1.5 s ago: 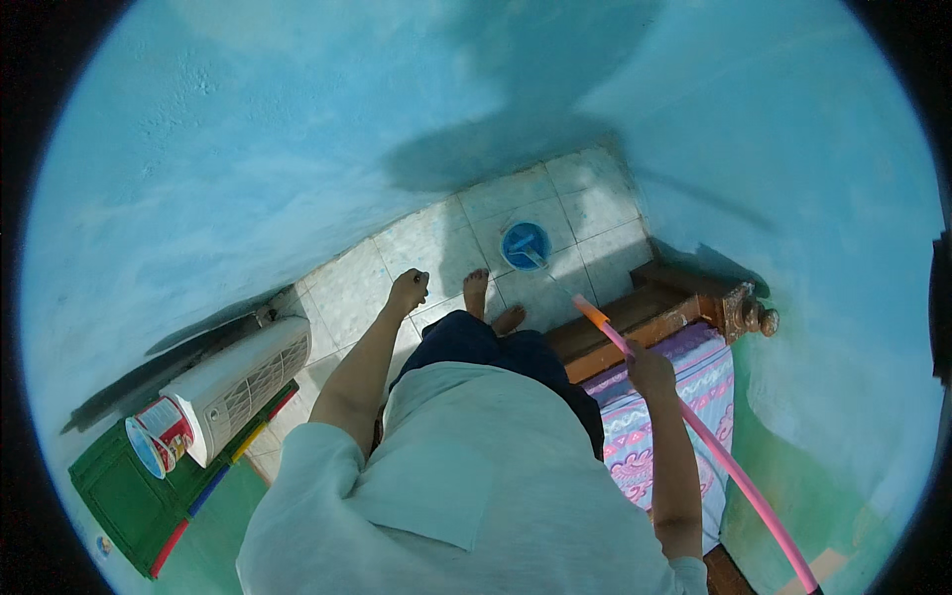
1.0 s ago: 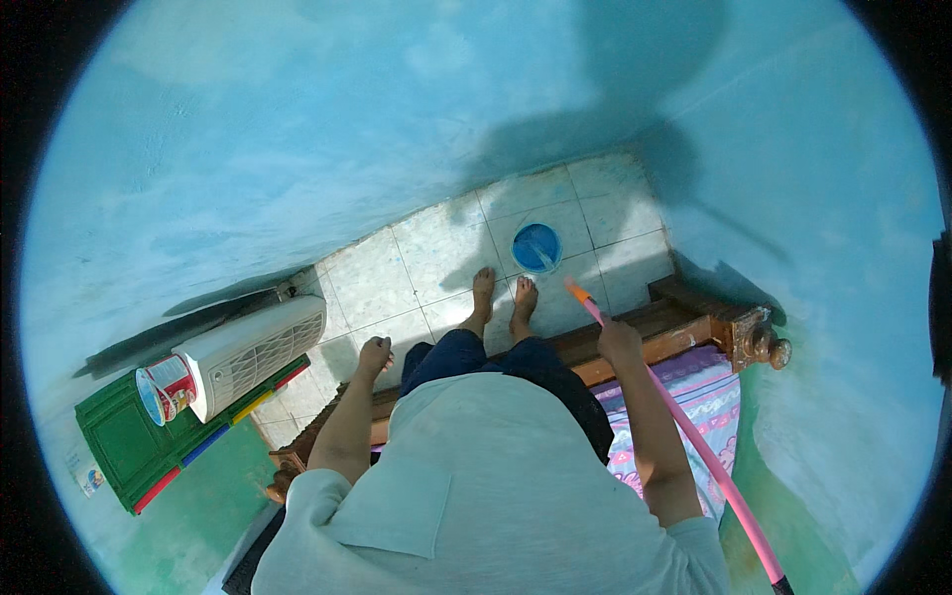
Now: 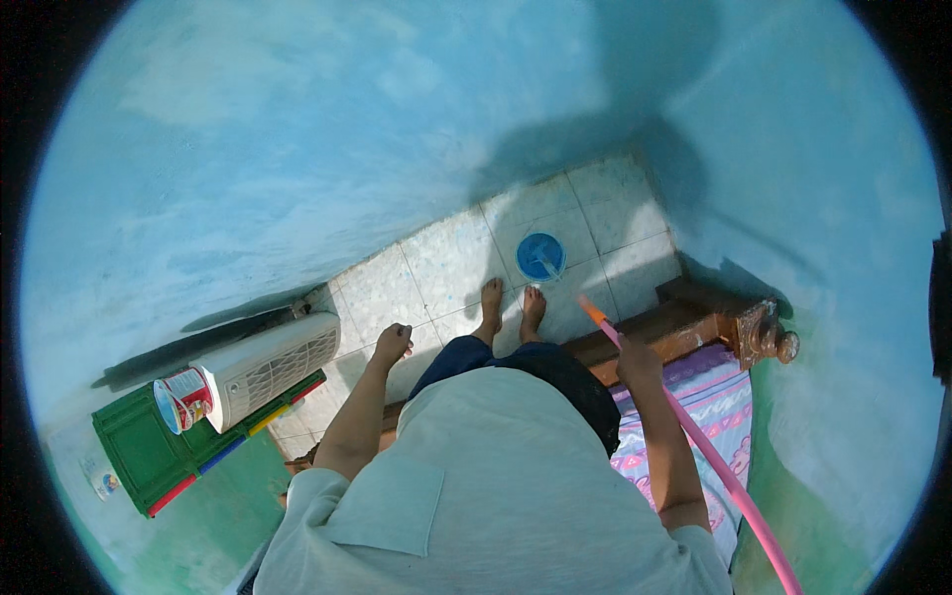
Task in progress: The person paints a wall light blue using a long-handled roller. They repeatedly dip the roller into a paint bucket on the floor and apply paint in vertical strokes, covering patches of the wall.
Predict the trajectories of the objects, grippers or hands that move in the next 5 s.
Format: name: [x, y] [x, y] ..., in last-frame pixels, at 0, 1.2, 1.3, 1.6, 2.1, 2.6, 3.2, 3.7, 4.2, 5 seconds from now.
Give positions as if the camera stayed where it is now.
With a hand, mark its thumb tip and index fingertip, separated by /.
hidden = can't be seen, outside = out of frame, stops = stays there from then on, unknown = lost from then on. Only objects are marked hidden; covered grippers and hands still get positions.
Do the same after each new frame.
paint roller with long pink handle: [659, 387] [665, 368] [661, 370] [646, 387] [640, 387] [641, 376] [643, 382] [647, 385] [628, 388] [482, 337]
left hand: [411, 326]/[408, 335] [412, 335]/[411, 342] [412, 330]/[412, 336] [402, 331]/[404, 338] [390, 347]/[392, 355] [387, 339]/[389, 347] [387, 336]/[389, 344] [390, 339]/[390, 347] [388, 339]/[389, 347] [401, 312]/[405, 325]
right hand: [622, 353]/[621, 338] [622, 339]/[620, 330] [618, 339]/[618, 327] [610, 352]/[608, 341] [599, 351]/[600, 342] [595, 336]/[597, 328] [607, 348]/[606, 338] [611, 349]/[612, 337] [590, 349]/[594, 345] [636, 316]/[631, 300]

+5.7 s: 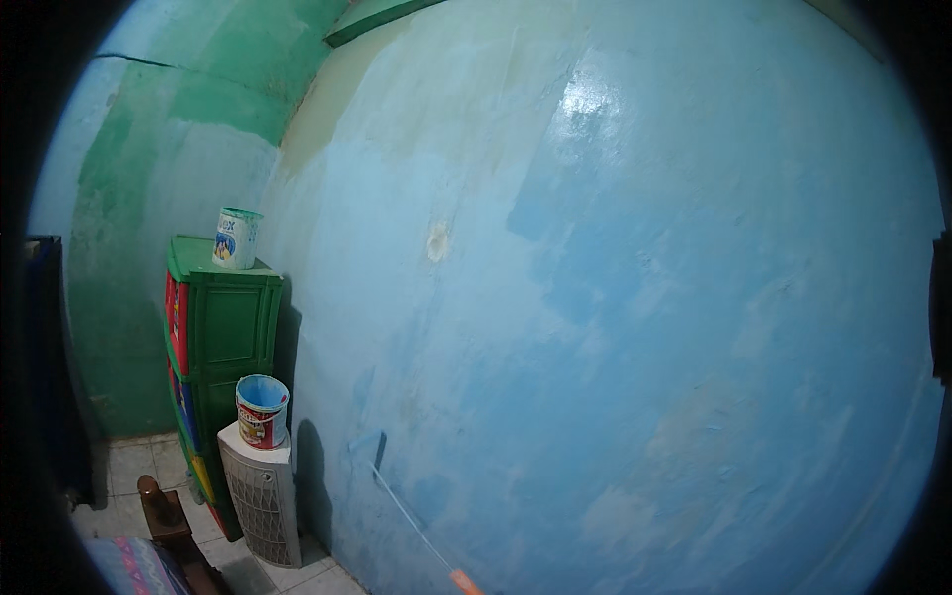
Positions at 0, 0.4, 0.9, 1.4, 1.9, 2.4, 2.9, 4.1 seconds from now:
paint roller with long pink handle: [464, 583] [475, 541] [439, 348] [415, 296] [404, 271] [401, 184] [408, 164] [401, 359]
left hand: outside outside outside outside/[310, 592] [279, 566]/[271, 566] [304, 458]/[289, 464] [309, 387]/[309, 354] outside/[258, 589]
right hand: outside outside/[507, 588] [427, 445]/[434, 426] [374, 346]/[383, 336] [396, 280]/[395, 283] [413, 192]/[424, 191] [467, 103]/[463, 120] [302, 483]/[312, 480]

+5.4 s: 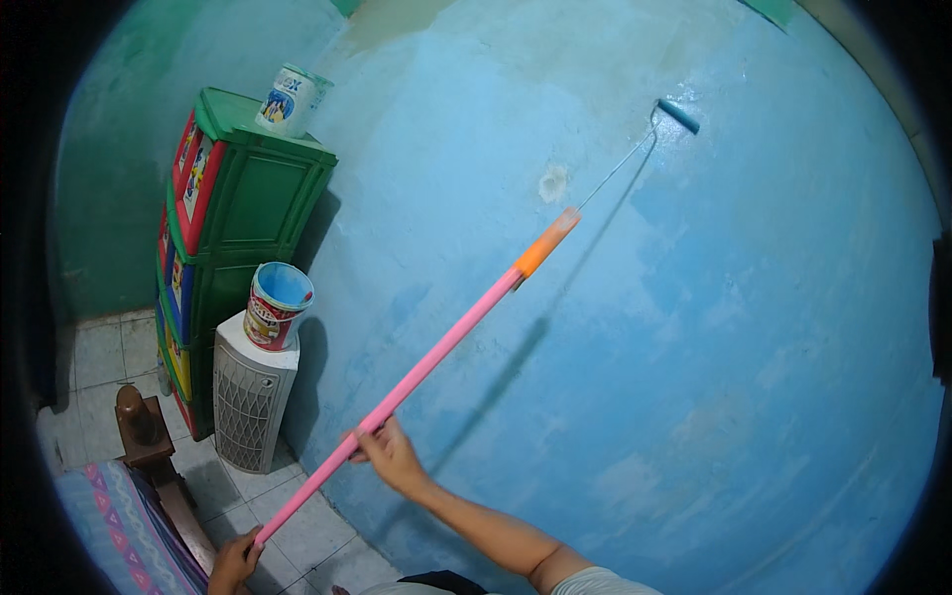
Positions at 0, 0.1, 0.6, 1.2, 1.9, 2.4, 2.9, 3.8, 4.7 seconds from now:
paint roller with long pink handle: [483, 305] [512, 267] [517, 305] [520, 291] [505, 344] [513, 309] [533, 281] [569, 235] [618, 157]
left hand: [264, 544]/[261, 526] [278, 520]/[273, 499] [290, 555]/[288, 536] [305, 565]/[297, 548] [299, 592]/[296, 576] [297, 568]/[293, 553] [306, 547]/[303, 529] [338, 510]/[332, 481] [432, 379]/[424, 341]
right hand: [364, 427]/[367, 420] [401, 374]/[405, 368] [402, 429]/[402, 424] [413, 412]/[402, 422] [393, 470]/[385, 479] [398, 434]/[391, 444] [432, 389]/[424, 398] [528, 281]/[496, 294] [645, 118]/[619, 124]

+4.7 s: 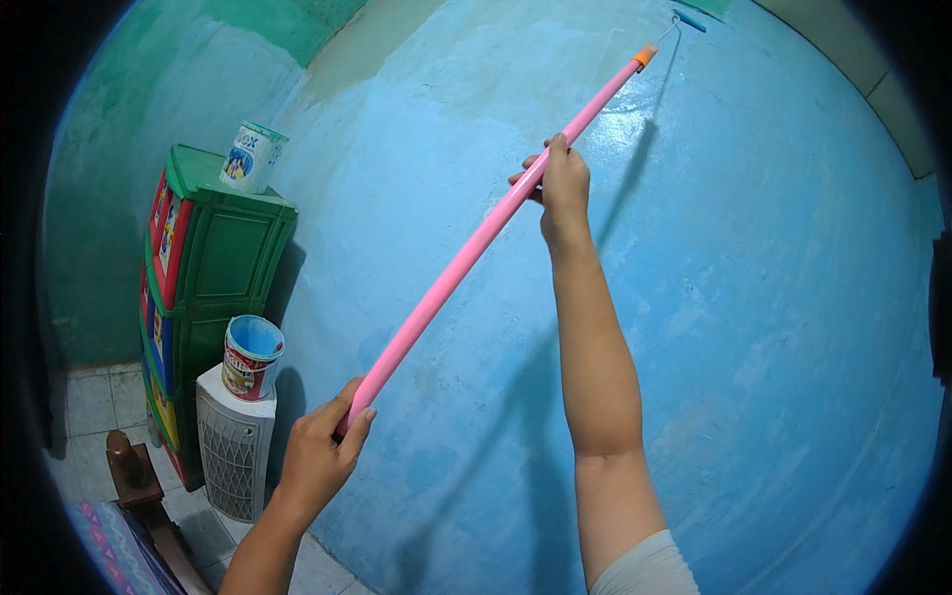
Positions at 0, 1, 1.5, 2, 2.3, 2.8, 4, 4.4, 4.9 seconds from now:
paint roller with long pink handle: [528, 180] [513, 213] [534, 149] [508, 186] [516, 138] [461, 215] [423, 325] [424, 297] [458, 322]
left hand: [370, 415]/[361, 380] [344, 473]/[337, 444] [404, 343]/[398, 316] [355, 434]/[346, 403] [384, 323]/[379, 298] [288, 478]/[283, 449] [235, 582]/[230, 564] [243, 549]/[235, 526] [279, 578]/[276, 558]
right hand: [562, 135]/[539, 146] [499, 223]/[507, 207] [569, 102]/[549, 117] [517, 169]/[506, 174] [555, 89]/[539, 105] [414, 255]/[418, 265] [293, 463]/[299, 459] [320, 405]/[326, 403] [354, 440]/[358, 438]

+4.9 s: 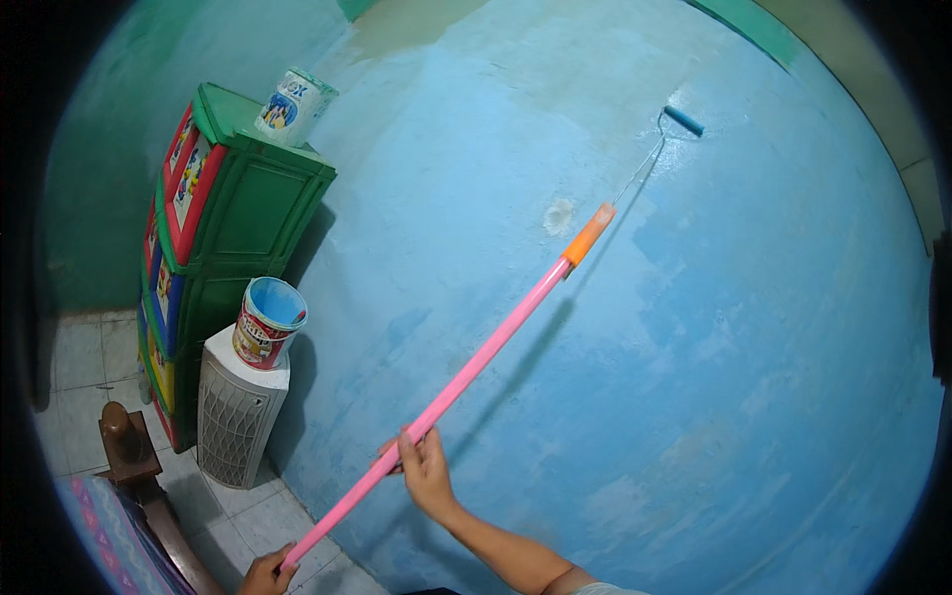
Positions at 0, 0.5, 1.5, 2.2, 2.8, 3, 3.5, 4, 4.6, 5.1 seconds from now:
paint roller with long pink handle: [513, 321] [505, 295] [443, 388] [523, 305] [521, 318] [537, 286] [551, 292] [507, 318] [471, 337] [473, 314]
left hand: [297, 567]/[292, 545] [286, 540]/[278, 514] outside/[242, 594] [298, 545]/[292, 526] [292, 579]/[284, 562] [310, 565]/[301, 547] [334, 569]/[326, 548] outside/[291, 581] outside [278, 576]/[266, 571]
right hand: [404, 435]/[405, 431] [405, 390]/[403, 388] [317, 518]/[314, 512] [425, 400]/[421, 396] [403, 447]/[390, 441] [438, 408]/[415, 408] [473, 399]/[447, 409] [396, 474]/[375, 487] [359, 486]/[353, 490] [362, 447]/[352, 455]

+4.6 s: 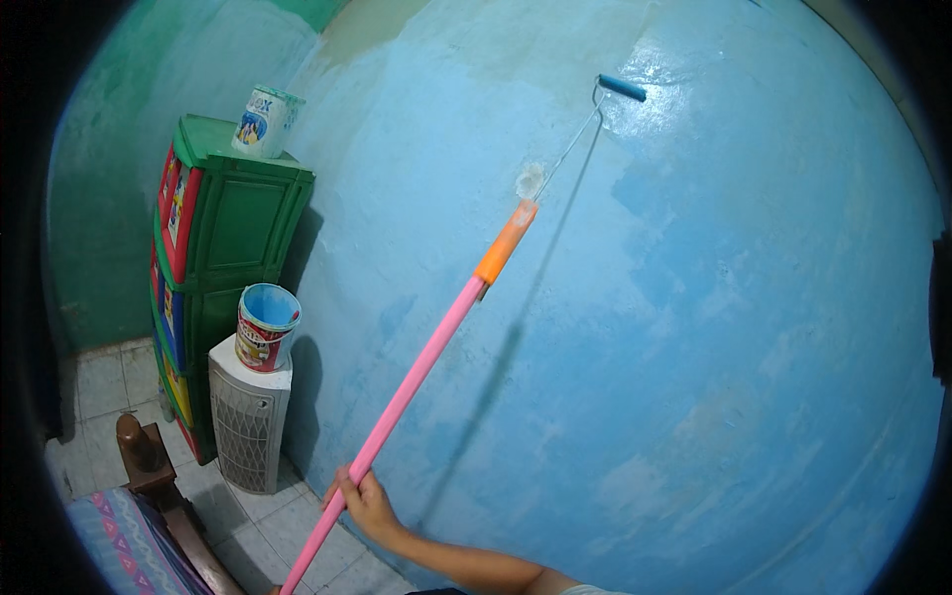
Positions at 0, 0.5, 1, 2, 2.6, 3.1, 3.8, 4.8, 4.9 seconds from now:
paint roller with long pink handle: [454, 315] [452, 292] [405, 387] [489, 242] [501, 139] [485, 107] [465, 134] [416, 244] [417, 247]
left hand: outside/[285, 590] [282, 571]/[273, 567] outside [309, 537]/[304, 522] [359, 349]/[346, 321] [343, 290]/[330, 278] [301, 372]/[289, 349] [241, 521]/[228, 512] [242, 523]/[229, 516]
right hand: [340, 474]/[337, 479] [338, 433]/[332, 443] [291, 530]/[287, 537] [417, 335]/[400, 338] [492, 153]/[459, 165] [472, 120]/[447, 131] [408, 201]/[390, 214] [313, 355]/[316, 361] [315, 353]/[319, 361]

